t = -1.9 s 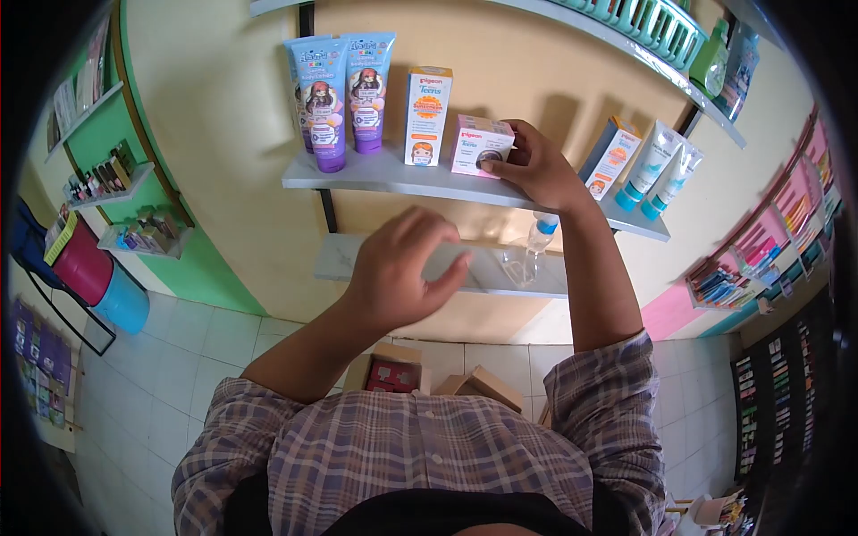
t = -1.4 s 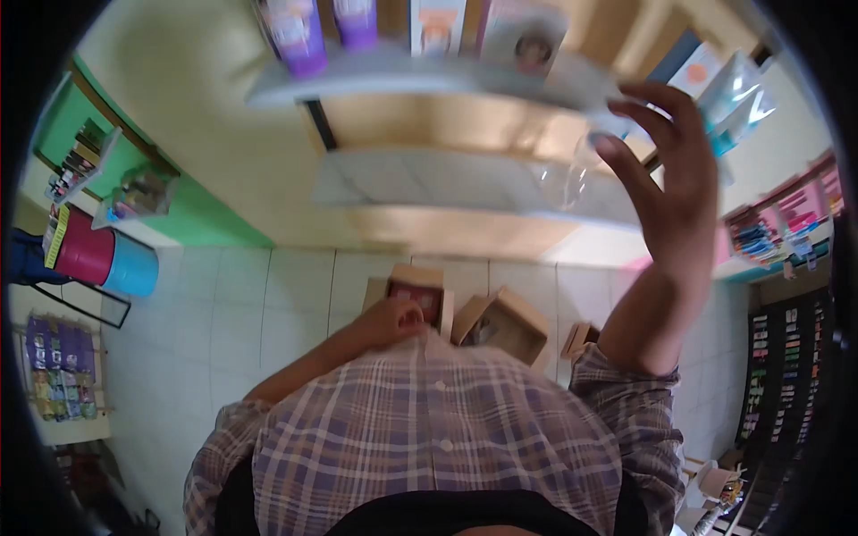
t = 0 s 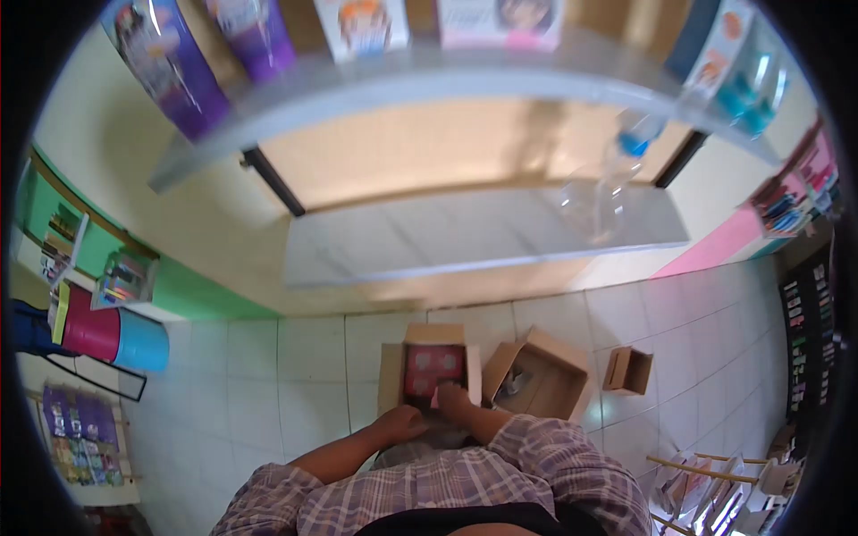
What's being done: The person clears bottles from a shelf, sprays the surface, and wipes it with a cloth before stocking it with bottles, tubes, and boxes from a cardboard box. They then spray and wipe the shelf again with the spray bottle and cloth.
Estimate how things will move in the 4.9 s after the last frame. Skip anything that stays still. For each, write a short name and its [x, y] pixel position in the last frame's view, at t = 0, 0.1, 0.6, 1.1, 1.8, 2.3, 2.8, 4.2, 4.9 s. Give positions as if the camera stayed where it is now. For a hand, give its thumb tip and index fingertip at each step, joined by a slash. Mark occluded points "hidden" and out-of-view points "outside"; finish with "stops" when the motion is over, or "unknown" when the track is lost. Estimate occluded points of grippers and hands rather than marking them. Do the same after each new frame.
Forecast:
pink Pigeon Teens box: [437, 398] [443, 398] [740, 260] [714, 65] [654, 35] [641, 29] [633, 23] stops
clear spray bottle with blue nozzle: [611, 177] [611, 177] [611, 177] [611, 177] [611, 177] [611, 177] [611, 177] [321, 315] [293, 333]
gray cloth: [511, 386] [511, 386] hidden hidden hidden hidden hidden hidden [531, 377]
left hand: [427, 431]/[424, 414] [429, 422]/[416, 412] [690, 391]/[686, 185] [751, 93]/[706, 22] [657, 64]/[619, 55] [633, 61]/[606, 46] [631, 71]/[596, 52] [322, 262]/[331, 240] [298, 272]/[305, 254]
right hand: [435, 402]/[443, 395] [439, 406]/[451, 395] [789, 324]/[743, 178] [753, 87]/[718, 35] [695, 62]/[669, 28] [689, 68]/[683, 59] [679, 63]/[675, 80] [474, 390]/[479, 367] [520, 390]/[519, 385]

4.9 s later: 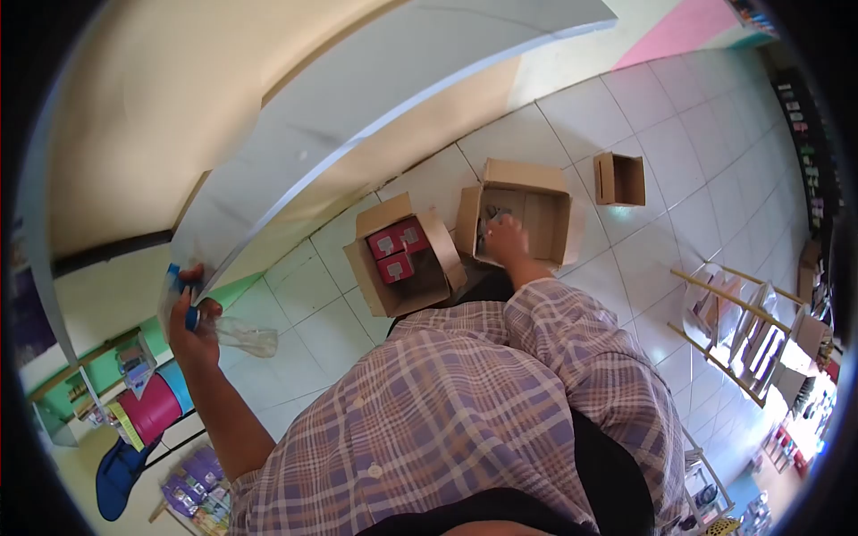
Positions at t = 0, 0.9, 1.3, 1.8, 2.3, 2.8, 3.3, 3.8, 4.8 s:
clear spray bottle with blue nozzle: [223, 328] [186, 342] [201, 341] [218, 368] [229, 376] [230, 349] [236, 358] [236, 368] [223, 317]
gray cloth: [493, 222] [464, 220] [542, 229] [162, 262] [178, 202] [177, 230] [188, 235] [190, 266] [243, 188]
left hand: [184, 294]/[185, 269] [152, 280]/[165, 280] [169, 292]/[183, 296] [170, 348]/[181, 322] [178, 353]/[186, 330] [177, 327]/[189, 309] [187, 346]/[191, 327] [193, 366]/[190, 347] [175, 266]/[200, 271]
right hand: [491, 238]/[490, 232] [506, 218]/[488, 205] [582, 182]/[521, 191] [143, 244]/[134, 222] [187, 260]/[174, 230] [188, 279]/[171, 255] [206, 261]/[178, 257] [215, 296]/[185, 287] [249, 228]/[221, 194]

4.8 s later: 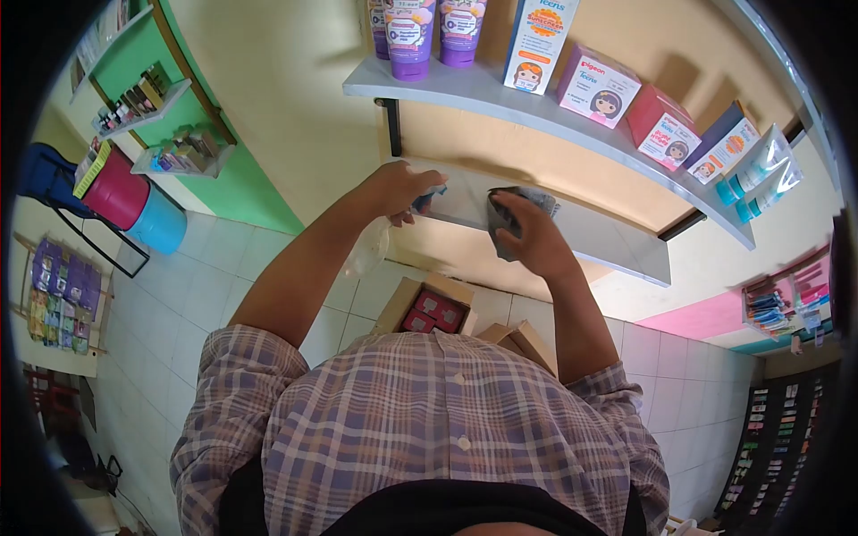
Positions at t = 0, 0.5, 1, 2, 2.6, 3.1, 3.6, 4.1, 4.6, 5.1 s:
clear spray bottle with blue nozzle: [378, 234] [387, 243] [443, 265] [367, 263] [367, 276] [428, 264] [466, 221] [509, 224] [468, 224] [407, 220]
gray cloth: [520, 214] [487, 199] [607, 242] [471, 195] [607, 244] [510, 214] [629, 250] [651, 264] [633, 252] [530, 225]
left hand: [442, 185]/[426, 202] [447, 184]/[433, 207] [504, 200]/[497, 220] [342, 205]/[368, 204] [362, 250]/[375, 231] [432, 233]/[449, 220] [545, 198]/[528, 210] [590, 214]/[569, 218] [519, 175]/[525, 188] [406, 148]/[438, 160]
right hand: [502, 230]/[498, 199] [472, 206]/[475, 186] [602, 242]/[601, 229] [446, 203]/[452, 182] [600, 243]/[600, 227] [496, 224]/[497, 205] [624, 250]/[626, 242] [647, 259]/[656, 250] [621, 251]/[627, 236] [520, 241]/[513, 217]

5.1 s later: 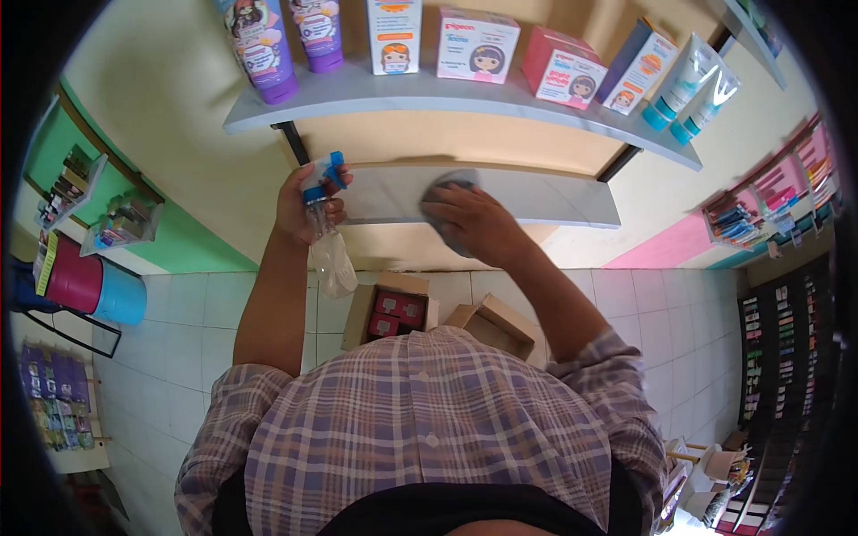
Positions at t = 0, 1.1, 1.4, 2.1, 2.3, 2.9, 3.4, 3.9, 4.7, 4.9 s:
clear spray bottle with blue nozzle: [326, 234] [325, 243] [323, 244] [328, 242] [330, 241] [330, 242] [407, 231] [534, 210] [419, 202] [372, 218]
gray cloth: [450, 205] [400, 201] [470, 211] [587, 202] [533, 179] [431, 180] [586, 191] [585, 286] [556, 345] [538, 335]
left hand: [306, 164]/[341, 167] [314, 169]/[348, 181] [313, 170]/[346, 183] [322, 171]/[353, 181] [323, 170]/[354, 182] [324, 171]/[355, 183] [470, 164]/[465, 183] [606, 183]/[594, 192] [502, 174]/[487, 185] [433, 185]/[421, 203]
right hand: [444, 223]/[432, 201] [389, 216]/[380, 196] [475, 224]/[460, 206] [630, 172]/[620, 181] [523, 160]/[543, 163] [411, 202]/[412, 180] [566, 203]/[579, 186] [602, 291]/[593, 281] [576, 345]/[564, 340] [557, 328]/[544, 325]

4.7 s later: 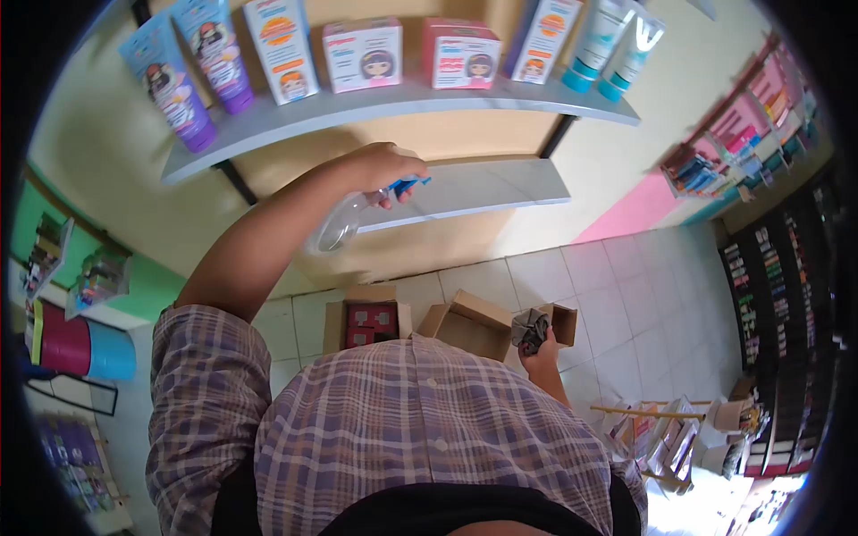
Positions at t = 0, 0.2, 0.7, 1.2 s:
clear spray bottle with blue nozzle: [351, 214] [310, 238] [230, 311] [244, 307]
gray cloth: [531, 330] [510, 322] [494, 317] [586, 242]
left hand: [426, 171]/[416, 185] [361, 196]/[355, 214] [227, 243]/[239, 253] [235, 251]/[251, 258]
right hand: [550, 326]/[537, 323] [529, 313]/[515, 312] [516, 303]/[500, 304] [595, 241]/[596, 234]

